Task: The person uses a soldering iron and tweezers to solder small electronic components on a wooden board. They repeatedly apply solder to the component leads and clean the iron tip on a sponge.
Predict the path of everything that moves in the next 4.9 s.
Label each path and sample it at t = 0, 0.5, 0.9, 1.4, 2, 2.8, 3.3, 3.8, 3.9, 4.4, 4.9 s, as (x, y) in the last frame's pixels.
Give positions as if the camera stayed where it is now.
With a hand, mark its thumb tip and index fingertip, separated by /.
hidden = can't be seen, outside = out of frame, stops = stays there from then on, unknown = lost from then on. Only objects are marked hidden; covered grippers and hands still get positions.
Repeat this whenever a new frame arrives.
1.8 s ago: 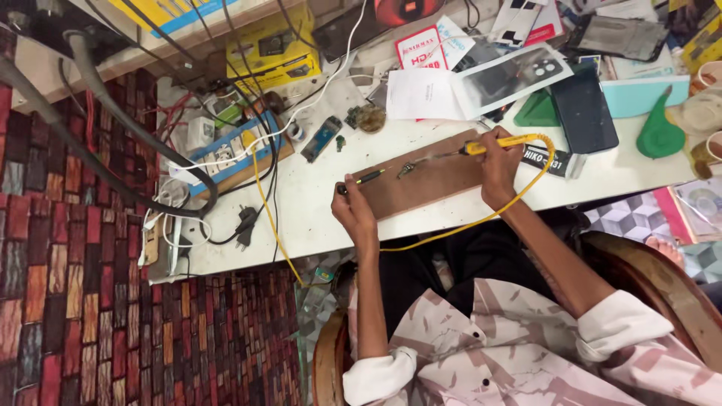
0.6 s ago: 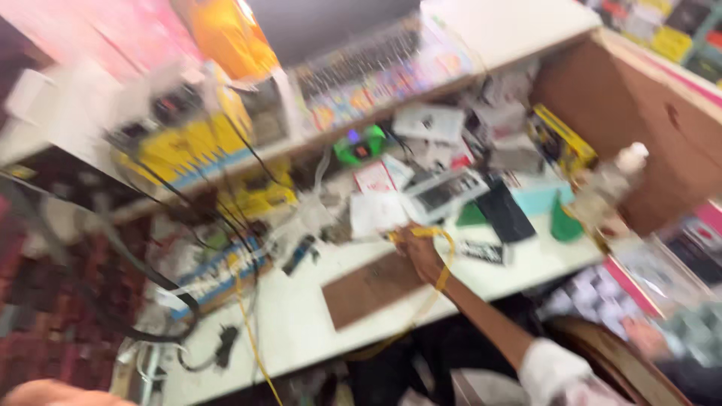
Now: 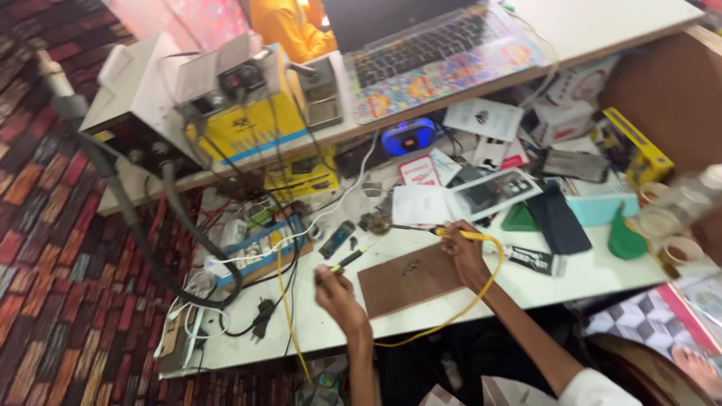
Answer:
yellow soldering iron: (447, 231) (449, 223) (424, 227) (420, 230) (474, 214) (478, 231) (480, 245) (475, 243) stops
thin black and green hand tool: (345, 262) (371, 259) (381, 261) (380, 262) (380, 259) (383, 261) (399, 278) (385, 283) (384, 283) (375, 277) (381, 278)
small circuit board: (411, 267) (411, 267) (411, 267) (411, 267) (411, 267) (411, 267) (411, 267) (410, 276) (410, 276) (400, 277) (407, 282)
left hand: (322, 268)/(340, 275) (353, 251)/(366, 260) (365, 257)/(376, 271) (363, 258)/(374, 274) (364, 253)/(374, 266) (366, 258)/(375, 270) (387, 270)/(384, 288) (370, 275)/(371, 293) (366, 277)/(371, 293) (355, 273)/(366, 289) (363, 270)/(371, 286)
right hand: (447, 222)/(446, 234) (447, 217)/(444, 223) (418, 223)/(417, 222) (416, 226)/(415, 227) (477, 208)/(470, 207) (491, 222)/(483, 229) (490, 233)/(485, 246) (485, 231)/(479, 242) (486, 231)/(480, 241) (487, 229)/(484, 235) (488, 226)/(473, 237)

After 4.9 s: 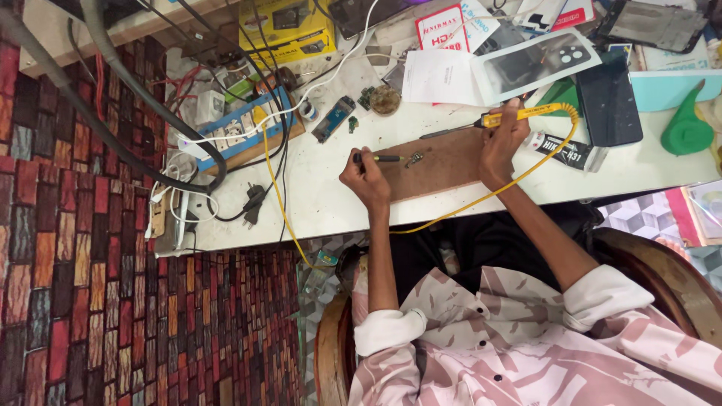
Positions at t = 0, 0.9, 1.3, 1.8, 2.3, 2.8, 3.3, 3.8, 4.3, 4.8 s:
yellow soldering iron: (494, 120) (493, 122) (489, 115) (489, 112) (470, 72) (433, 89) (432, 95) (456, 86) (498, 125) (497, 120)
thin black and green hand tool: (384, 158) (378, 156) (382, 155) (383, 149) (377, 144) (387, 154) (385, 159) (396, 173) (410, 160) (401, 167)
small circuit board: (414, 159) (414, 159) (414, 159) (414, 159) (414, 159) (414, 159) (414, 159) (414, 159) (429, 164) (421, 166)
left hand: (364, 149)/(372, 166) (355, 149)/(363, 164) (357, 143)/(368, 160) (363, 139)/(370, 152) (353, 133)/(367, 152) (368, 141)/(379, 156) (365, 147)/(376, 166) (377, 157)/(384, 175) (398, 151)/(401, 166) (384, 159)/(389, 177)
right hand: (517, 99)/(495, 114) (514, 102)/(498, 111) (511, 93)/(490, 107) (504, 91)/(488, 108) (473, 59)/(471, 62) (425, 89)/(425, 80) (428, 88)/(428, 91) (462, 77)/(459, 82) (510, 121)/(501, 123) (509, 114)/(499, 116)

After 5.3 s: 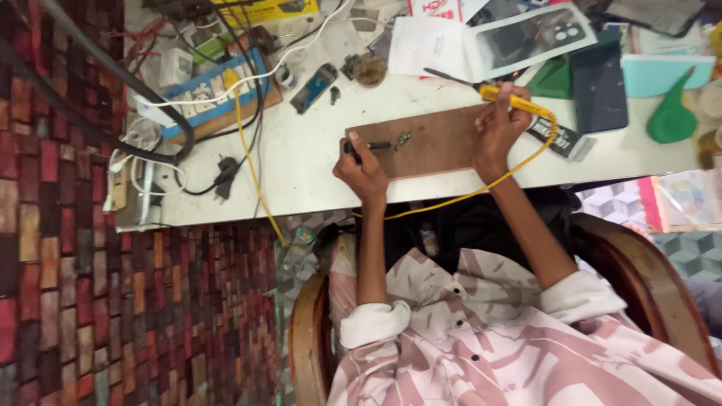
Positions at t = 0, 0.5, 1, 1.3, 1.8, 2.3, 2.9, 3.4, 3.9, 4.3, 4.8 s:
yellow soldering iron: (494, 94) (497, 95) (493, 105) (490, 106) (487, 117) (496, 114) (494, 120) (492, 120) (494, 117) (492, 115) (485, 116)
thin black and green hand tool: (377, 145) (347, 143) (366, 130) (366, 126) (373, 137) (378, 134) (383, 135) (383, 134) (385, 130) (385, 130) (297, 111)
left hand: (353, 132)/(364, 153) (312, 140)/(334, 153) (342, 116)/(355, 130) (340, 113)/(350, 131) (357, 121)/(361, 141) (359, 119)/(364, 139) (365, 118)/(369, 140) (365, 117)/(369, 138) (368, 114)/(372, 136) (368, 113)/(372, 130) (281, 101)/(296, 115)
right hand: (508, 85)/(497, 90) (513, 90)/(505, 92) (521, 96)/(500, 104) (517, 94)/(496, 102) (506, 98)/(500, 117) (515, 92)/(506, 111) (518, 100)/(503, 120) (513, 100)/(501, 120) (516, 96)/(504, 115) (513, 94)/(503, 113) (506, 96)/(495, 115)

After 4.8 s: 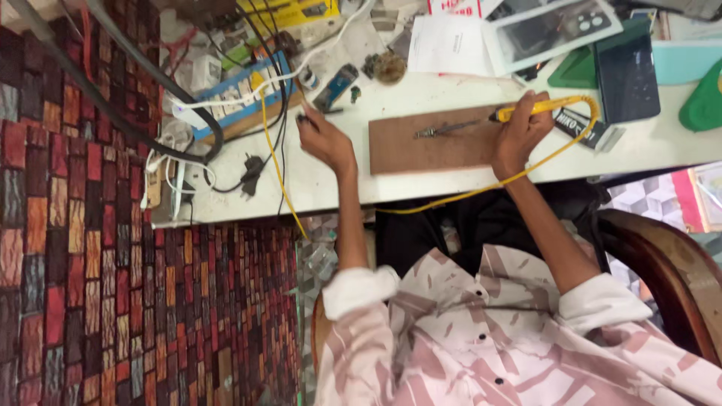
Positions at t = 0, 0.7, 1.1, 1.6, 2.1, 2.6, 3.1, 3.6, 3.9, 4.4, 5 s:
yellow soldering iron: (508, 114) (501, 113) (501, 113) (501, 115) (500, 115) (502, 117) (507, 118) (509, 119) (511, 117) (512, 113) (488, 109)
thin black and green hand tool: (320, 114) (314, 85) (324, 74) (387, 123) (405, 124) (408, 131) (404, 132) (403, 133) (404, 131) (405, 130) (411, 131)
left hand: (305, 104)/(319, 117) (307, 74)/(316, 85) (311, 66)/(319, 71) (361, 112)/(369, 132) (385, 112)/(385, 134) (387, 122)/(388, 134) (382, 122)/(387, 136) (384, 125)/(386, 139) (387, 122)/(387, 140) (389, 120)/(390, 140) (395, 123)/(396, 137)
right hand: (530, 92)/(519, 112) (521, 93)/(511, 115) (521, 92)/(508, 114) (519, 94)/(509, 118) (519, 94)/(506, 119) (523, 95)/(513, 119) (530, 98)/(519, 119) (531, 98)/(520, 118) (534, 96)/(524, 116) (534, 93)/(524, 115) (481, 93)/(490, 116)

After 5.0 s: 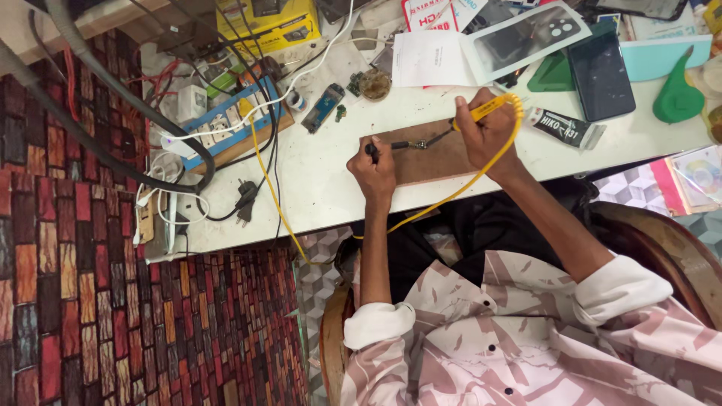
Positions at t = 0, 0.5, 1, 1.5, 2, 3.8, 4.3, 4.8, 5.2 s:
yellow soldering iron: (467, 117) (494, 91) (478, 100) (475, 104) (476, 106) (495, 115) (492, 101) (493, 96) (496, 101)
thin black and green hand tool: (395, 145) (378, 145) (350, 139) (333, 153) (341, 162) stops
left hand: (378, 137)/(380, 150) (361, 135)/(371, 153) (349, 149)/(346, 151) (337, 162)/(328, 161) (351, 172)/(334, 160) (548, 400)/(629, 400) (421, 151)/(415, 126) (405, 161)/(409, 142) (408, 158)/(409, 145)
right hand: (458, 103)/(469, 124) (516, 80)/(501, 92) (478, 103)/(480, 89) (475, 106)/(479, 91) (477, 108)/(476, 101) (502, 114)/(496, 111) (496, 99)/(491, 94) (501, 94)/(495, 89) (506, 97)/(498, 93)

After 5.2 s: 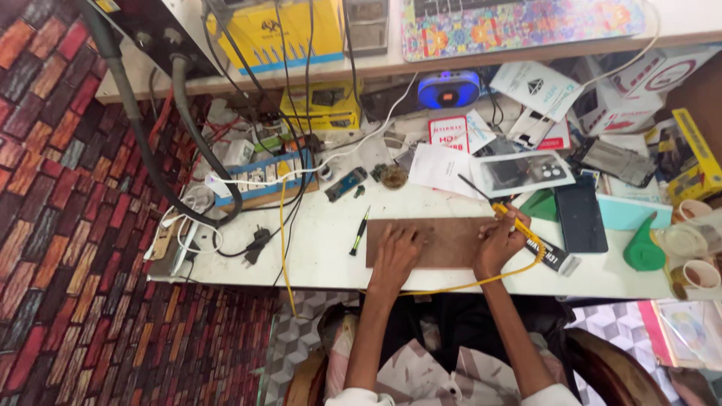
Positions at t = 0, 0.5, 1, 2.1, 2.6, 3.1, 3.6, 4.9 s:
yellow soldering iron: (504, 212) (498, 212) (504, 231) (502, 238) (498, 234) (500, 230) (493, 222) (465, 224)
left hand: (418, 242)/(421, 231) (409, 245)/(408, 235) (421, 245)/(418, 236) (417, 248)/(420, 239) (428, 250)/(423, 231) (428, 243)/(428, 230) (429, 240)/(430, 230) (354, 244)/(348, 240)
right hand: (513, 211)/(507, 206) (514, 211)/(502, 209) (529, 220)/(507, 234) (535, 225)/(516, 234) (526, 219)/(510, 232) (525, 217)/(510, 228) (515, 203)/(501, 222) (462, 203)/(477, 229)

